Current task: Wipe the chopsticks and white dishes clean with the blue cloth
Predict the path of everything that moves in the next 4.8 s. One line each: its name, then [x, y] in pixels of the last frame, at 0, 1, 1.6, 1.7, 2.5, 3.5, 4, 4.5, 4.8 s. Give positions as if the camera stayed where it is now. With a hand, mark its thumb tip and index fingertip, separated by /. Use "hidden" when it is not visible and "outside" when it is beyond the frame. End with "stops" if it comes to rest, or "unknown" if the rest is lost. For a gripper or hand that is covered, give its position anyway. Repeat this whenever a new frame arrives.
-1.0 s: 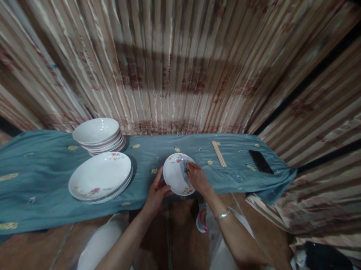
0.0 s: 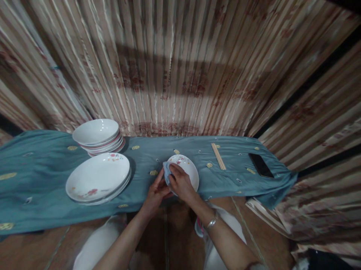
small blue cloth: [167, 171] [190, 162] [194, 164] [192, 162] [163, 170] [193, 169] [178, 194] [164, 173] [167, 164]
left hand: [172, 186]/[163, 168] [172, 187]/[162, 168] [172, 187]/[163, 167] [172, 187]/[163, 167] [171, 187]/[163, 168] [170, 185]/[162, 167] [167, 180]/[163, 167] [162, 172]/[165, 168] [169, 179]/[164, 166]
right hand: [170, 175]/[165, 166] [192, 167]/[192, 164] [196, 168]/[195, 168] [195, 165]/[193, 165] [167, 169]/[161, 161] [196, 174]/[194, 170] [182, 193]/[179, 186] [168, 175]/[164, 170] [170, 167]/[168, 159]

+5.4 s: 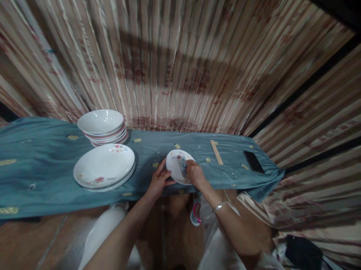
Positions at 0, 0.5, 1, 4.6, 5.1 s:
white floral dish: [180, 167] [184, 165] [190, 160] [205, 143] [205, 143]
small blue cloth: [186, 167] [181, 174] [193, 191] [145, 174] [141, 166]
left hand: [173, 171]/[166, 159] [175, 170]/[168, 159] [182, 166]/[174, 156] unknown
right hand: [189, 167]/[185, 164] [184, 177]/[179, 176] [191, 180]/[191, 186] [143, 165]/[143, 167] [131, 157]/[133, 161]

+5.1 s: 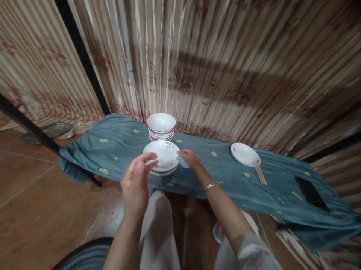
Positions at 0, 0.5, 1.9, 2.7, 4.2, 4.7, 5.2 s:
white floral dish: [161, 154] [161, 155] [161, 154] [199, 157] [222, 170] [226, 169] [225, 169]
small blue cloth: [183, 161] [182, 161] [180, 166] [216, 171] [214, 173] [213, 160] [222, 159]
left hand: [143, 162]/[149, 159] [148, 163]/[142, 156] unknown
right hand: [177, 152]/[178, 156] [178, 153]/[176, 154] [179, 154]/[176, 154] [216, 159]/[210, 160] [217, 178]/[210, 175] [214, 165]/[210, 155] [220, 169]/[219, 159]

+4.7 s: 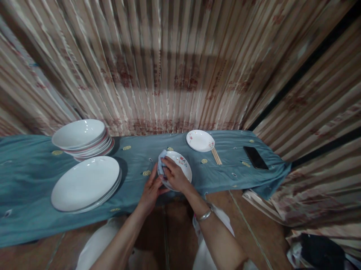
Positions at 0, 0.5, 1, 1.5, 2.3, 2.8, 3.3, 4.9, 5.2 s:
white floral dish: [175, 170] [174, 171] [174, 171] [175, 170] [174, 172] [175, 170] [177, 170] [170, 170] [168, 167]
small blue cloth: [161, 164] [176, 157] [182, 179] [167, 185] [178, 177] [169, 188] [164, 167] [182, 169] [183, 181]
right hand: [164, 169]/[158, 159] [175, 169]/[173, 158] [185, 181]/[180, 177] [171, 187]/[161, 184] [181, 182]/[176, 175] [171, 188]/[164, 185] [167, 172]/[161, 163] [185, 169]/[188, 170] [182, 176]/[184, 178]

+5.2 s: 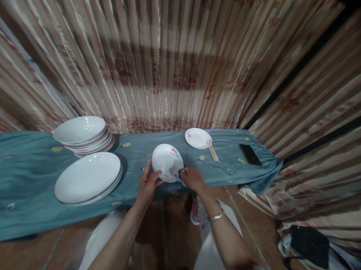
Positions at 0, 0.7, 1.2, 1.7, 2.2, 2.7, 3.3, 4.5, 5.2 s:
small blue cloth: [181, 176] [177, 165] [171, 183] [160, 172] [159, 166] [169, 187] [180, 167] [177, 175] [171, 151]
left hand: [162, 171]/[150, 159] [165, 171]/[154, 158] [160, 168]/[155, 159] [157, 166]/[156, 158] [155, 167]/[156, 159] [160, 169]/[155, 160] [166, 172]/[156, 159] stops
right hand: [181, 171]/[182, 173] [182, 167]/[177, 167] [174, 182]/[166, 180] [163, 173]/[156, 166] [160, 165]/[157, 160] [169, 186]/[164, 182] [183, 170]/[180, 168] [180, 180]/[175, 178] [171, 158]/[169, 150]

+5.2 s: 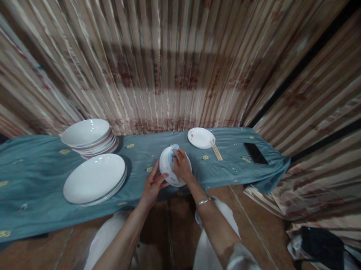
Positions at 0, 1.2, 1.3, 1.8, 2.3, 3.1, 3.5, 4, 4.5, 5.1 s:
small blue cloth: [174, 151] [168, 179] [169, 181] [181, 177] [186, 168] [177, 149] [165, 154] [164, 174] [175, 183] [177, 179]
left hand: [167, 173]/[159, 160] [164, 178]/[157, 162] [164, 177]/[157, 162] [167, 177]/[156, 162] [171, 177]/[158, 161] [173, 178]/[162, 161] [171, 178]/[160, 162] [169, 179]/[160, 163] [166, 177]/[157, 163] [165, 180]/[151, 165]
right hand: [174, 158]/[172, 151] [167, 185]/[162, 178] [170, 188]/[164, 182] [186, 186]/[177, 181] [194, 174]/[185, 167] [180, 155]/[176, 147] [169, 160]/[162, 151] [167, 176]/[160, 171] [181, 184]/[174, 184] [178, 186]/[174, 185]

